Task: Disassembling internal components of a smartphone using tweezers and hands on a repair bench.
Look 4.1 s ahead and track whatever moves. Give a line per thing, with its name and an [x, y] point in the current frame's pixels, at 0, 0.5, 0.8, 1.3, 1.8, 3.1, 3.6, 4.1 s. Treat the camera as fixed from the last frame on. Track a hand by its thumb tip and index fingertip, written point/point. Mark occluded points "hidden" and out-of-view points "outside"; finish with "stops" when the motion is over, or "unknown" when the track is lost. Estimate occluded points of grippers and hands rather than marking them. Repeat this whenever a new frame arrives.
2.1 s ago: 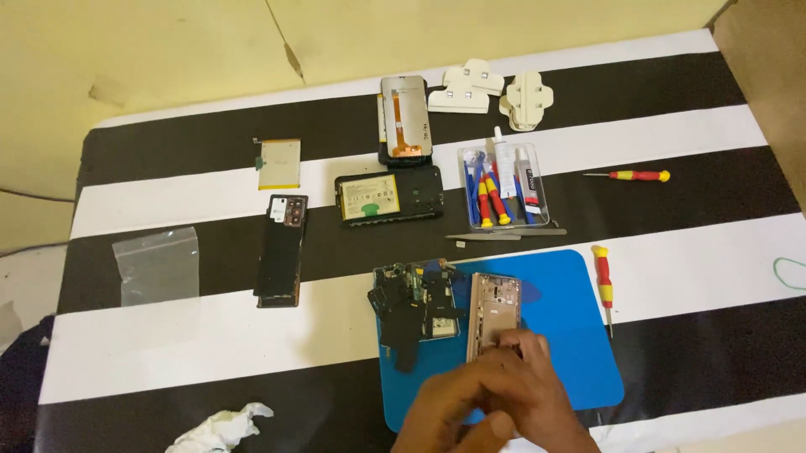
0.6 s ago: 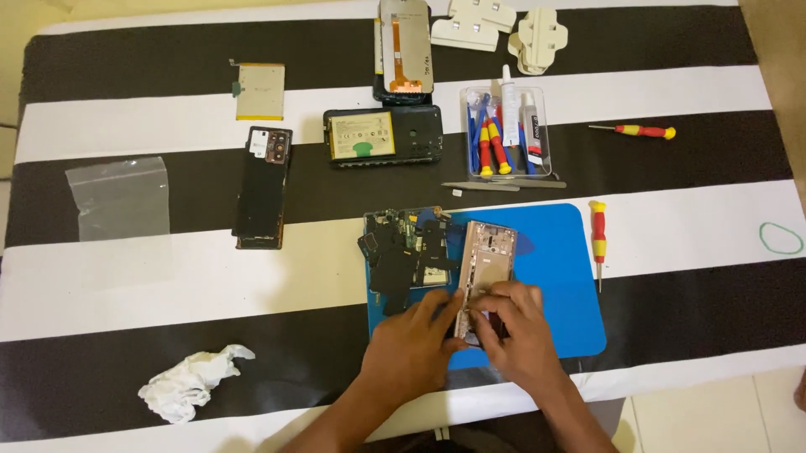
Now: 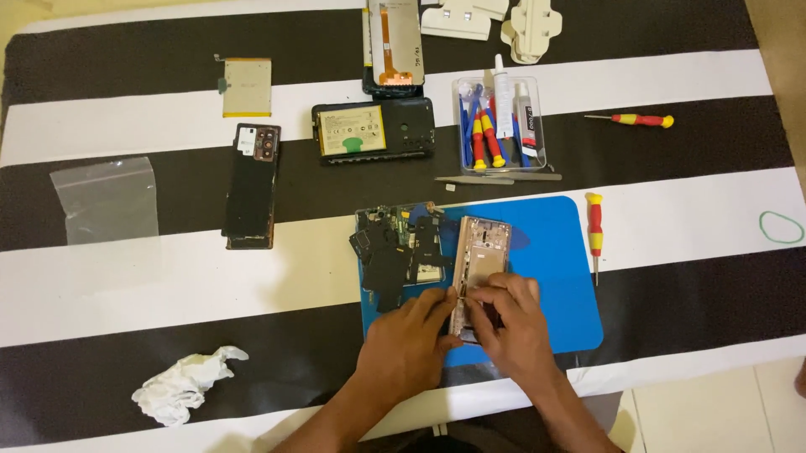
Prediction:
left hand: [462, 339]/[454, 295] [460, 338]/[454, 296] [460, 336]/[453, 293] [456, 331]/[454, 293] stops
right hand: [469, 304]/[471, 292] [471, 302]/[472, 292] [470, 303]/[472, 295] [469, 308]/[470, 301] [470, 314]/[472, 301] [468, 294]/[472, 287] [472, 287]/[476, 279] [471, 277]/[472, 271]

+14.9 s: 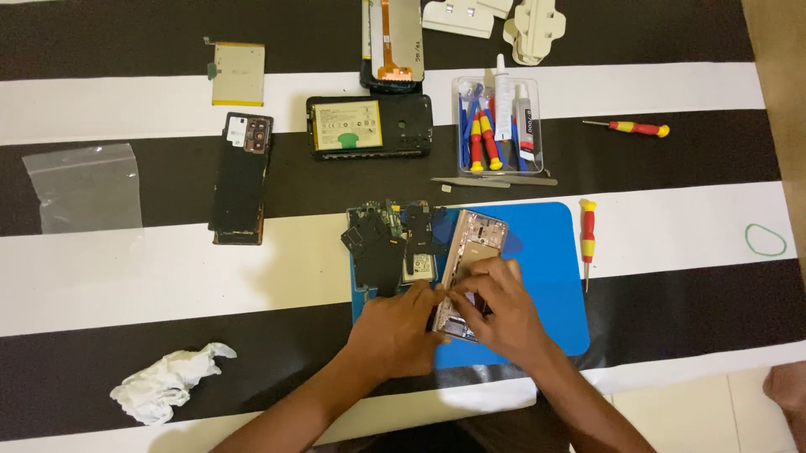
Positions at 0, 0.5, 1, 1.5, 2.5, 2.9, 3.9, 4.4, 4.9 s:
right hand: [450, 298]/[458, 290] [452, 299]/[457, 293] [451, 300]/[455, 294] [451, 297]/[458, 288] [449, 307]/[451, 299] stops

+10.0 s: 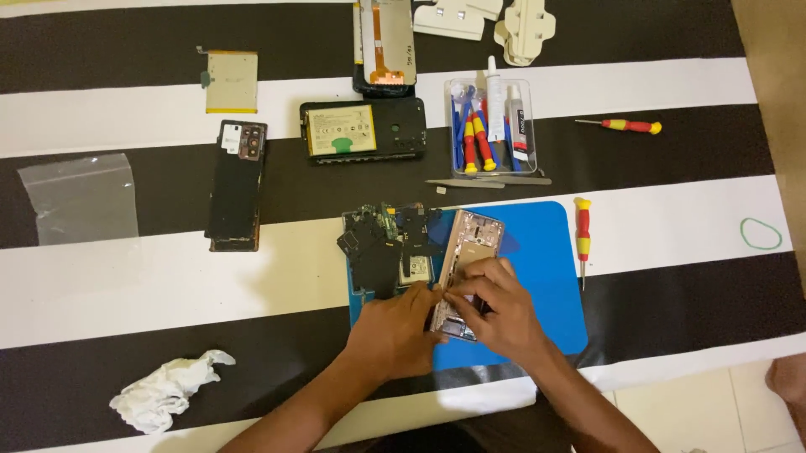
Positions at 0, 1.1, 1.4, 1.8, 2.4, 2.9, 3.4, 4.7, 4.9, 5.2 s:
right hand: [448, 298]/[452, 291] [445, 308]/[449, 300] [444, 313]/[444, 308] [440, 319]/[443, 311] [442, 313]/[444, 305] [441, 319]/[442, 313] [447, 306]/[451, 300] [438, 328]/[441, 322] [439, 320]/[442, 312] [441, 320]/[443, 312]

